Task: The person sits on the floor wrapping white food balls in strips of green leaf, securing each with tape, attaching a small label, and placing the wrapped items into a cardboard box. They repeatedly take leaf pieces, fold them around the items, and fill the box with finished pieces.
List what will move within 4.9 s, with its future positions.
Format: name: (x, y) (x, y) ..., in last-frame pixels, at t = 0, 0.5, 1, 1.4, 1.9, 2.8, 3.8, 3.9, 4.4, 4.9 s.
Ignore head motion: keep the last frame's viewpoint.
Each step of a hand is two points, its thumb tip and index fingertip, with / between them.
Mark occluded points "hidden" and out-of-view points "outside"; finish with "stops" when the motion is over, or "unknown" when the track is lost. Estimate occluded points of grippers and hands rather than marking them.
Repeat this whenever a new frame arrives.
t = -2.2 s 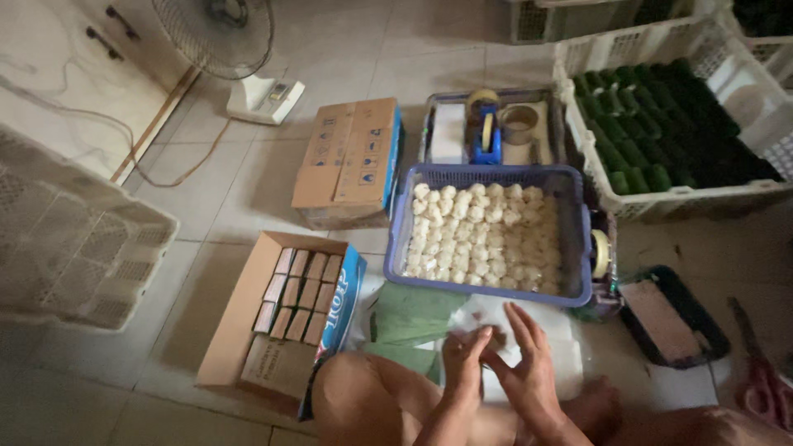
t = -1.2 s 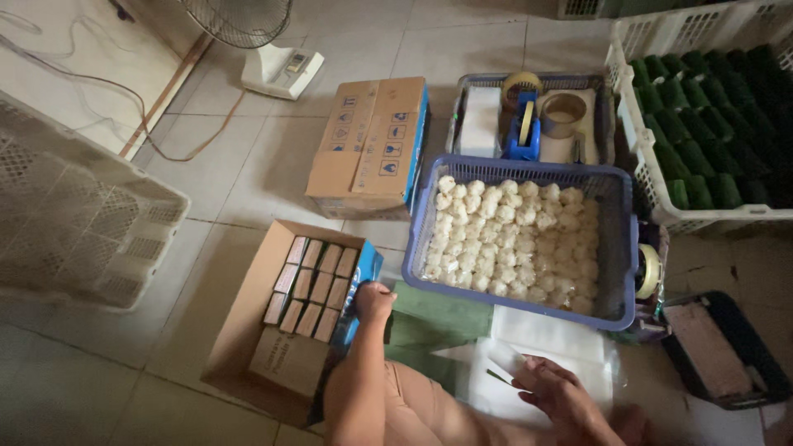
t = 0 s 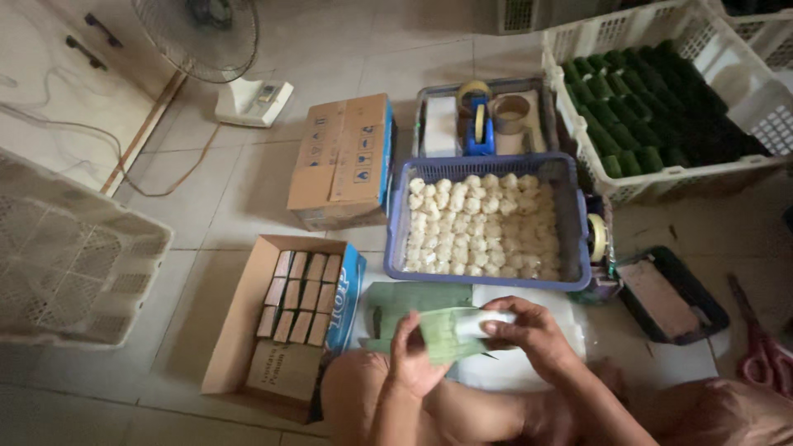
green leaf wrapper: (446, 336) (504, 337) (501, 307) (498, 317) (518, 330) (521, 302) (512, 314) (558, 295) (543, 320) (536, 308)
clear plastic sheet: hidden hidden hidden hidden (514, 318) (478, 323) (480, 301) (474, 318) hidden hidden
left hand: (411, 322)/(442, 312) (463, 313)/(489, 295) (494, 318)/(480, 296) (482, 328)/(474, 300) (487, 329)/(487, 332) (473, 306)/(471, 305) (460, 307)/(460, 308) (455, 306)/(457, 309) (456, 305)/(468, 317) (508, 313)/(502, 285)
right hand: (492, 326)/(489, 312) (502, 339)/(504, 324) (500, 323)/(511, 296) (496, 334)/(503, 316) (514, 338)/(521, 326) (511, 308)/(521, 301) (516, 315)/(525, 309) (551, 302)/(564, 294) (531, 326)/(535, 316) (528, 317)/(523, 310)

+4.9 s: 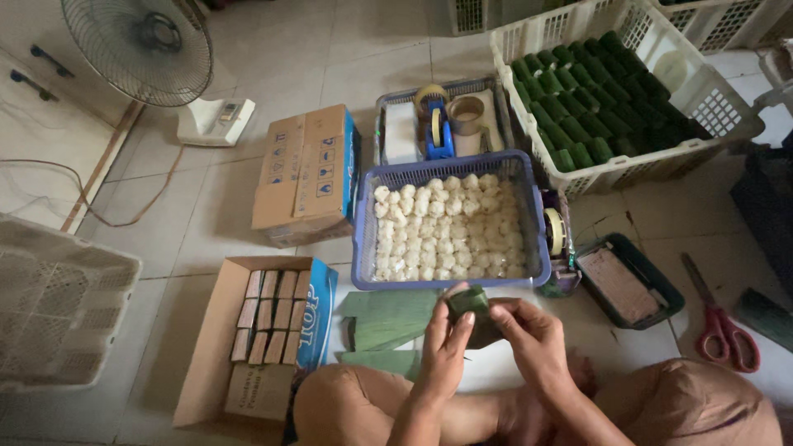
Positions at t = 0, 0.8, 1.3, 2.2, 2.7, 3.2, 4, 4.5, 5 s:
green leaf wrapper: (472, 316) (474, 323) (452, 324) (434, 341) (435, 330) (443, 315) (489, 320) (477, 307) (468, 319)
small pink paper label: hidden (599, 275) (602, 271) (469, 325) (453, 329) (458, 317) hidden hidden hidden
left hand: (470, 315)/(464, 287) (475, 320)/(469, 303) (459, 322)/(446, 296) (443, 335)/(428, 301) (451, 326)/(438, 296) (450, 319)/(441, 295) (470, 313)/(470, 313) (479, 320)/(472, 312) (467, 333)/(460, 327)
right hand: (493, 315)/(489, 309) (610, 287)/(616, 283) (606, 278)/(607, 268) (474, 319)/(476, 312) (466, 323)/(470, 314) (462, 343)/(457, 307) (561, 275)/(559, 274) (569, 296)/(571, 291) (484, 324)/(493, 301)

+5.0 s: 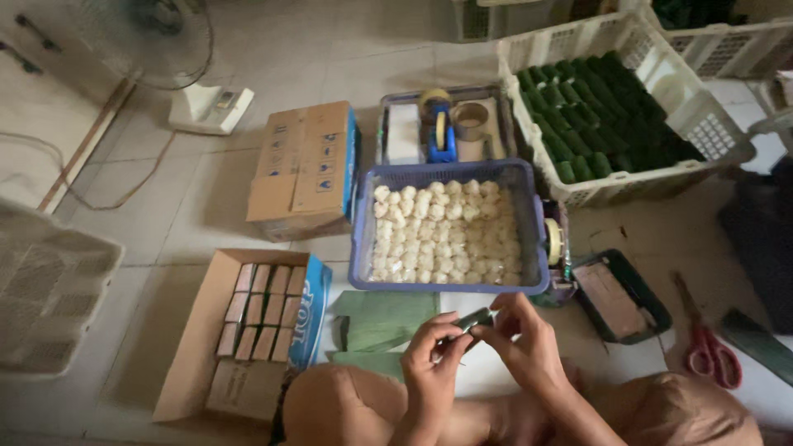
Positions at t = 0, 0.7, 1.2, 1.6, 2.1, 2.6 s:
green leaf wrapper: (468, 325) (347, 343) (287, 378) (280, 380) (272, 383) (272, 383)
small pink paper label: hidden hidden (288, 372) (281, 377) (272, 383) (272, 383)
left hand: (465, 339)/(458, 333) (373, 344)/(356, 327) (286, 383)/(283, 377) (283, 372)/(277, 370) (434, 351)/(419, 342) (433, 364)/(418, 364)
right hand: (480, 330)/(490, 308) (419, 332)/(414, 288) (440, 341)/(432, 307) (472, 336)/(470, 313) (507, 351)/(506, 338) (467, 370)/(463, 359)

